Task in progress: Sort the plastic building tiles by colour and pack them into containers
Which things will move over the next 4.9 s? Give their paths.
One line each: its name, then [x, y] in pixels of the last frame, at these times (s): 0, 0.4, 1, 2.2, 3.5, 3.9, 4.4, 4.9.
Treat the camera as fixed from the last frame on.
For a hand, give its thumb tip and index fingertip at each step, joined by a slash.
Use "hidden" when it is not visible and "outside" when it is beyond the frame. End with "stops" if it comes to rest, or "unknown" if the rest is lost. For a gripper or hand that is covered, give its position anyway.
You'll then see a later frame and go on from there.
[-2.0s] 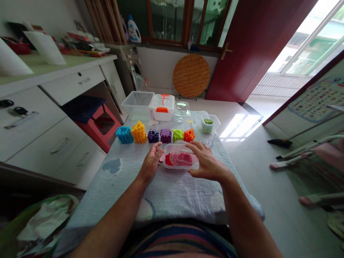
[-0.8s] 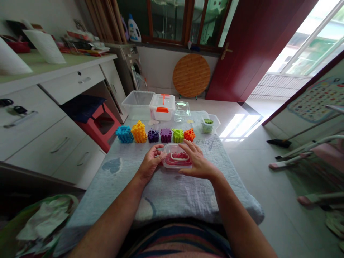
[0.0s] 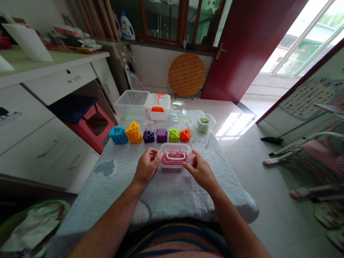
small clear tub with pink latches and red tiles: [175, 159] [175, 159] [174, 159] [168, 158] [214, 140] [213, 137] [213, 137] [209, 136]
small clear lid with pink handle: [175, 155] [175, 155] [175, 155] [169, 153] [214, 137] [214, 135] [213, 135] [210, 133]
left hand: [163, 154]/[159, 155] [165, 160]/[159, 154] [164, 158]/[161, 148] [166, 158]/[158, 141] [156, 148]/[153, 141] [157, 149]/[154, 142] stops
right hand: [184, 163]/[189, 152] [183, 164]/[187, 151] [183, 162]/[186, 147] [171, 164]/[177, 160] [213, 133]/[215, 138] [214, 133]/[213, 133] [218, 132]/[214, 131] [216, 124]/[212, 122]

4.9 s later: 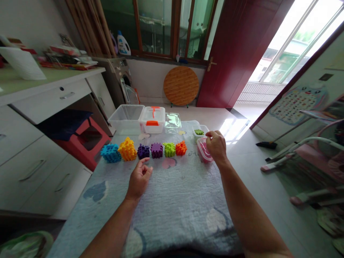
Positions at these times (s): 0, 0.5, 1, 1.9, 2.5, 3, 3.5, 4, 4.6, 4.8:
clear plastic clamshell box: [173, 122] [173, 122] [173, 122] [181, 120] [162, 179] [162, 182] [160, 186] [160, 186] [158, 184] [154, 182]
left hand: [153, 167]/[150, 159] [153, 167]/[150, 159] [152, 166]/[150, 159] [151, 165]/[150, 159] [136, 163]/[146, 156] [143, 164]/[152, 160] [138, 161]/[151, 162] [147, 166]/[149, 161] [147, 167]/[147, 162] [141, 165]/[141, 161]
right hand: [210, 138]/[206, 135] [199, 139]/[196, 136] unknown

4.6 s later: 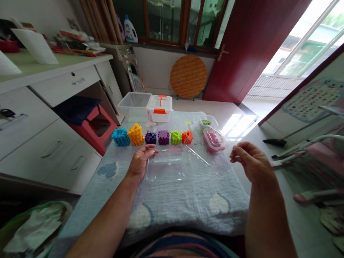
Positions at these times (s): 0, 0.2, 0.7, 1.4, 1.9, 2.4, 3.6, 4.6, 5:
stack of orange building tiles: [187, 136] [187, 136] [187, 136] [187, 136] [186, 136] [186, 136] [159, 168] stops
right hand: [234, 149]/[235, 149] [236, 154]/[239, 155] [222, 159]/[223, 157] [186, 143]/[183, 129] [188, 141]/[186, 135] [188, 140]/[186, 135] [164, 164]/[161, 159] [183, 141]/[181, 137] [185, 145]/[185, 138]

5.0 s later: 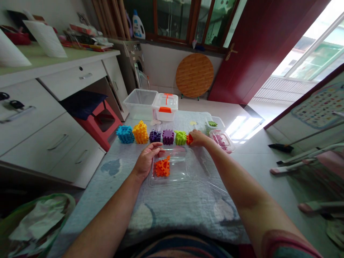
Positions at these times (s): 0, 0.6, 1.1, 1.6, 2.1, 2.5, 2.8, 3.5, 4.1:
stack of orange building tiles: [190, 140] [187, 155] [179, 167] [176, 167] [182, 169] stops
right hand: [190, 146]/[190, 139] [190, 163]/[185, 153] [183, 166]/[181, 164] [174, 173]/[176, 164] [204, 166]/[202, 155] [209, 189]/[210, 159] [209, 187]/[210, 159] [224, 193]/[222, 162] [206, 193]/[202, 160]

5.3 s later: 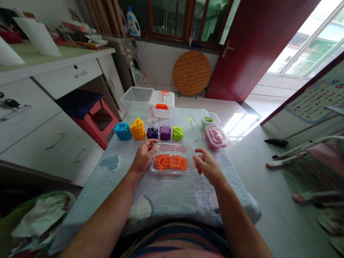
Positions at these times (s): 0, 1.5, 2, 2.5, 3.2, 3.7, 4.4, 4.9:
clear plastic clamshell box: [172, 161] [177, 155] [209, 127] [201, 105] [194, 110] [191, 109] [189, 105] [189, 105]
stack of orange building tiles: [163, 162] [165, 160] [179, 142] [186, 112] [185, 114] [185, 112] [188, 111] [188, 111]
stack of orange building tiles: [180, 163] [182, 162] [198, 145] [200, 116] [191, 116] [191, 116] [191, 111] [191, 111]
left hand: [160, 147]/[158, 142] [158, 144]/[158, 141] [168, 139]/[165, 129] [176, 106]/[173, 103] [180, 145]/[179, 142] [181, 152]/[180, 149] [179, 152]/[179, 149] [178, 150]/[177, 147]
right hand: [193, 156]/[194, 153] [195, 159]/[200, 164] [209, 142]/[215, 147] unknown

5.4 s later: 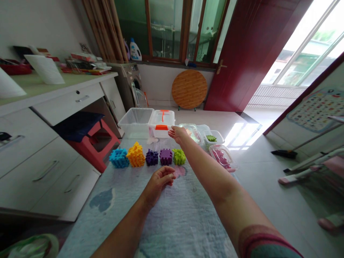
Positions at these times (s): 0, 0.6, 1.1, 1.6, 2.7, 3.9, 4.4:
white storage box with orange handle and latches: [162, 123] [162, 122] [168, 115] [192, 178] [177, 196] [174, 194] [173, 200]
left hand: [175, 175]/[174, 172] [174, 174]/[174, 171] [172, 176]/[173, 172] [148, 162]/[150, 163] [154, 177]/[152, 167] [143, 181]/[148, 171] [145, 186]/[148, 171]
right hand: [171, 126]/[175, 126] [170, 124]/[173, 125] [184, 120]/[188, 123] [219, 167]/[220, 169] [201, 170]/[197, 171] [203, 179]/[197, 174] [202, 181]/[200, 173]

